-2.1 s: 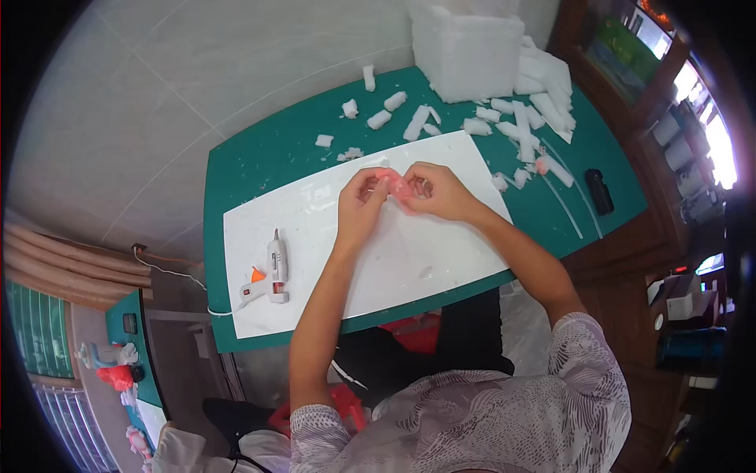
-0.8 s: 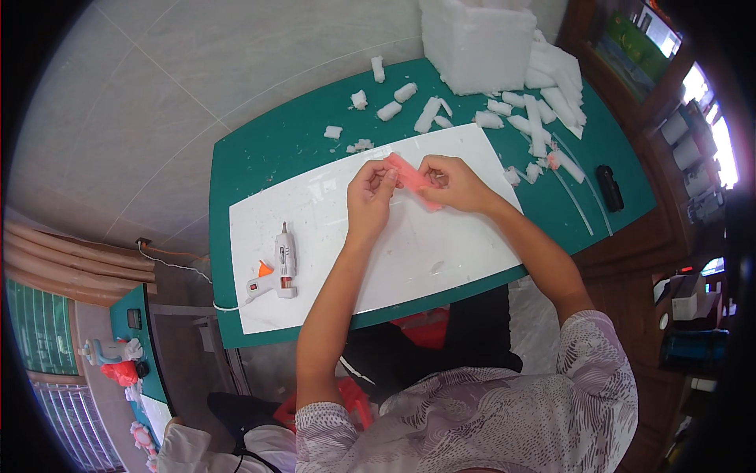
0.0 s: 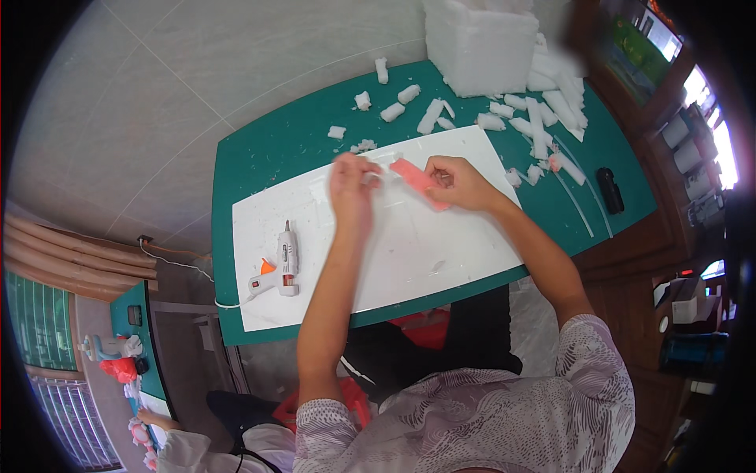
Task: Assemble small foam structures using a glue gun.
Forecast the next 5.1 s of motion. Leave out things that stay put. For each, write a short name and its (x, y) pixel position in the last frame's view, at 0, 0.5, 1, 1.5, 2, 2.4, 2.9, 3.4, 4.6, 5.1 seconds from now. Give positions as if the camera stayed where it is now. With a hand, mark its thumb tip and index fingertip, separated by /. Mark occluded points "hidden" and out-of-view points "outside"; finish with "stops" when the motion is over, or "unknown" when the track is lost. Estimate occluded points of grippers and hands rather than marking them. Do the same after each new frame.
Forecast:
white glue gun with orange trigger: (286, 261) (286, 261) (286, 261) (286, 261) (286, 261) (286, 261) (290, 263) (334, 254) (352, 262) (352, 263)
pink foam strip: (419, 182) (413, 176) (406, 194) (411, 198) (397, 203) (397, 201) (398, 200) (376, 206) (380, 217) (380, 217)
left hand: (352, 158)/(358, 159) (366, 165)/(362, 161) (392, 206)/(390, 188) (397, 210)/(396, 196) (382, 216)/(382, 199) (249, 284)/(251, 259) (262, 283)/(263, 253) (314, 277)/(317, 242) (332, 287)/(340, 253) (331, 289)/(340, 255)
right hand: (427, 195)/(430, 186) (426, 193)/(428, 181) (421, 204)/(412, 191) (420, 208)/(414, 194) (406, 217)/(400, 203) (409, 212)/(404, 198) (411, 208)/(407, 195) (391, 216)/(387, 202) (390, 228)/(388, 214) (390, 228)/(388, 213)

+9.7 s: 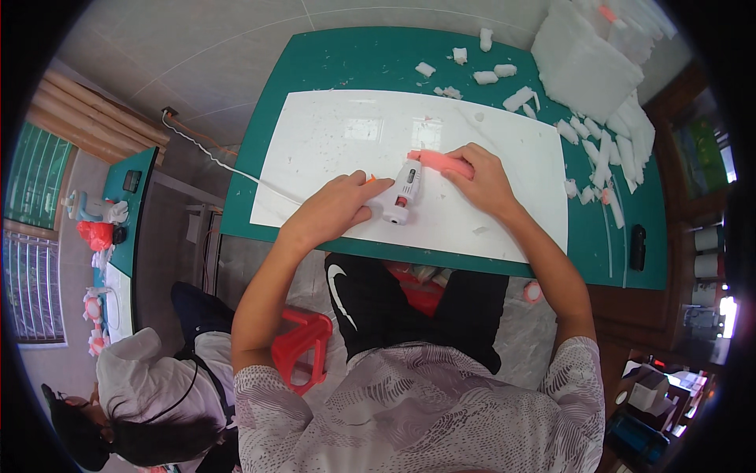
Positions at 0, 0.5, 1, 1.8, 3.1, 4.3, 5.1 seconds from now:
white glue gun with orange trigger: (404, 190) (404, 189) (405, 190) (384, 180) (370, 183) (367, 181) hidden
pink foam strip: (444, 161) (445, 161) (455, 156) (460, 147) (466, 147) (477, 150) (467, 128)
small pink foam offcut: hidden hidden (415, 156) (400, 139) (430, 144) (399, 134) (480, 66)
left hand: (364, 212)/(388, 183) (364, 211)/(388, 182) (367, 212)/(388, 184) (343, 204)/(366, 175) (346, 184)/(360, 166) (391, 127)/(397, 114) (446, 134)/(444, 116)
right hand: (447, 173)/(452, 161) (448, 173)/(452, 160) (454, 168)/(459, 154) (463, 157)/(456, 147) (471, 155)/(455, 147) (489, 155)/(459, 146) (469, 136)/(467, 127)

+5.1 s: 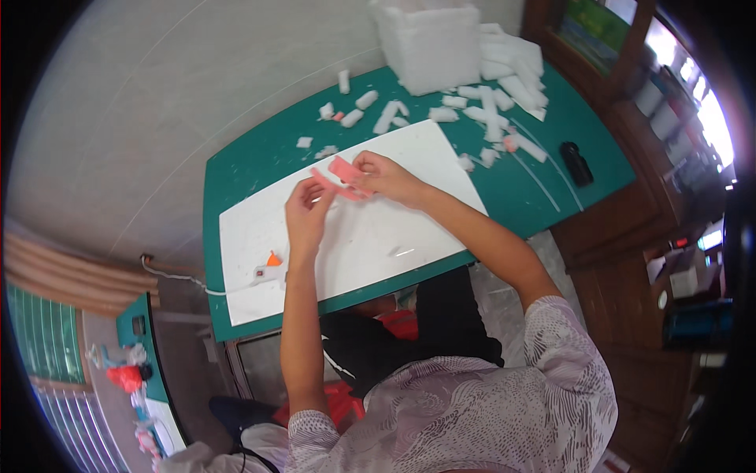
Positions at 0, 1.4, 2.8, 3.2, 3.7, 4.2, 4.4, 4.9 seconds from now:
white glue gun with orange trigger: hidden (288, 241) (253, 218) stops
pink foam strip: (350, 174) (403, 176) (396, 159) (384, 162) stops
pink foam strip: (332, 187) (372, 183) (365, 168) stops
left hand: (332, 190)/(327, 176) (271, 273)/(264, 254) (365, 177)/(360, 170) (367, 181)/(360, 171) (368, 186)/(368, 162) stops
right hand: (353, 180)/(351, 172) (414, 186)/(410, 166) (410, 172)/(400, 157) (400, 181)/(390, 164) (402, 180)/(389, 159) stops

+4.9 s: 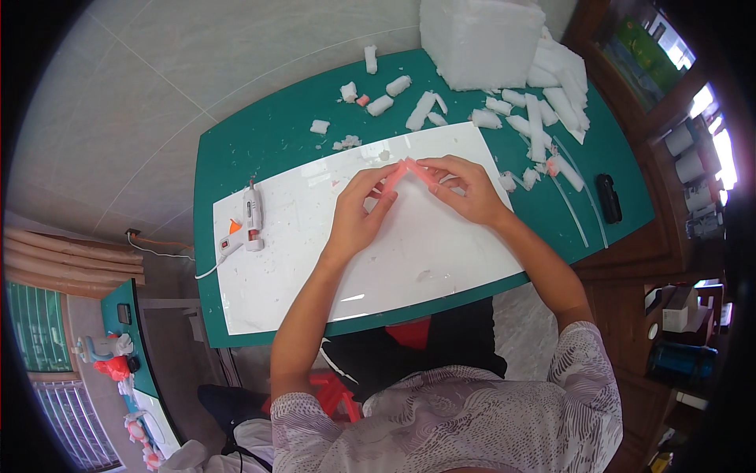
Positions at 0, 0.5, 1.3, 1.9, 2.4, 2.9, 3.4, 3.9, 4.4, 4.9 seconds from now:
pink foam strip: (422, 174) (423, 177) (425, 181) (423, 180) (424, 171) (424, 181) (402, 216) stops
pink foam strip: (393, 179) (394, 179) (397, 181) (398, 182) (397, 174) (359, 170) (369, 163) (372, 166) (376, 170) (368, 170)
left hand: (394, 196)/(396, 167) (396, 196)/(398, 169) (395, 197)/(403, 169) (399, 198)/(405, 171) (395, 193)/(391, 161) (356, 179)/(355, 162) (389, 197)/(390, 171) (387, 197)/(391, 173) (357, 174)/(357, 168) (350, 176)/(350, 169)
right hand: (433, 188)/(421, 161) (433, 191)/(418, 166) (434, 193)/(419, 167) (433, 195)/(416, 165) (432, 187)/(422, 152) (433, 187)/(425, 157) (566, 120)/(569, 105) (548, 135)/(550, 115) (550, 147)/(554, 131) (573, 147)/(571, 141)

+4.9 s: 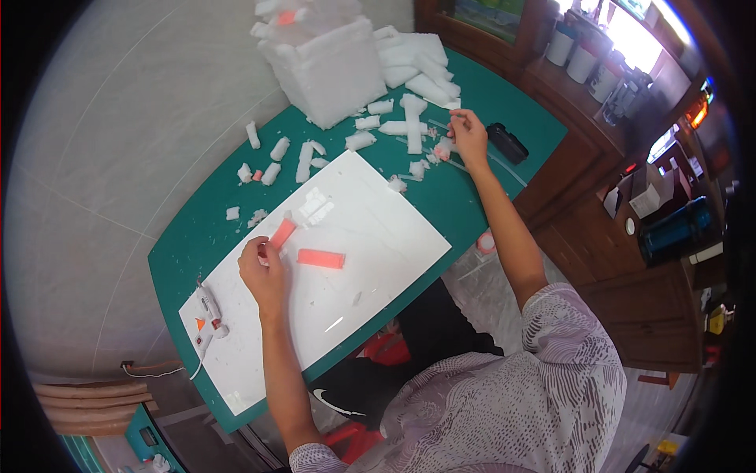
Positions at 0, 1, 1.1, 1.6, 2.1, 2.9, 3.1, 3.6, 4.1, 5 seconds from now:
white foam strip: (449, 144) (464, 121) (440, 124) (308, 225) (303, 219) (308, 223) (306, 220) (297, 228) (294, 230) (315, 183)
left hand: (268, 246)/(267, 240) (272, 244)/(271, 240) (271, 245)/(270, 240) (300, 242)/(294, 233) (288, 239)/(286, 235) (287, 238)/(291, 240) (282, 235)/(285, 237) (266, 242)/(270, 243) (263, 244)/(267, 244) (231, 245)/(238, 249)
right hand: (450, 119)/(447, 115) (468, 131)/(467, 118) (449, 133)/(444, 119) (324, 217)/(314, 211) (326, 200)/(313, 190) (324, 217)/(321, 217) (323, 218)/(321, 216) (314, 227)/(313, 225) (309, 231)/(310, 226) (330, 181)/(326, 183)

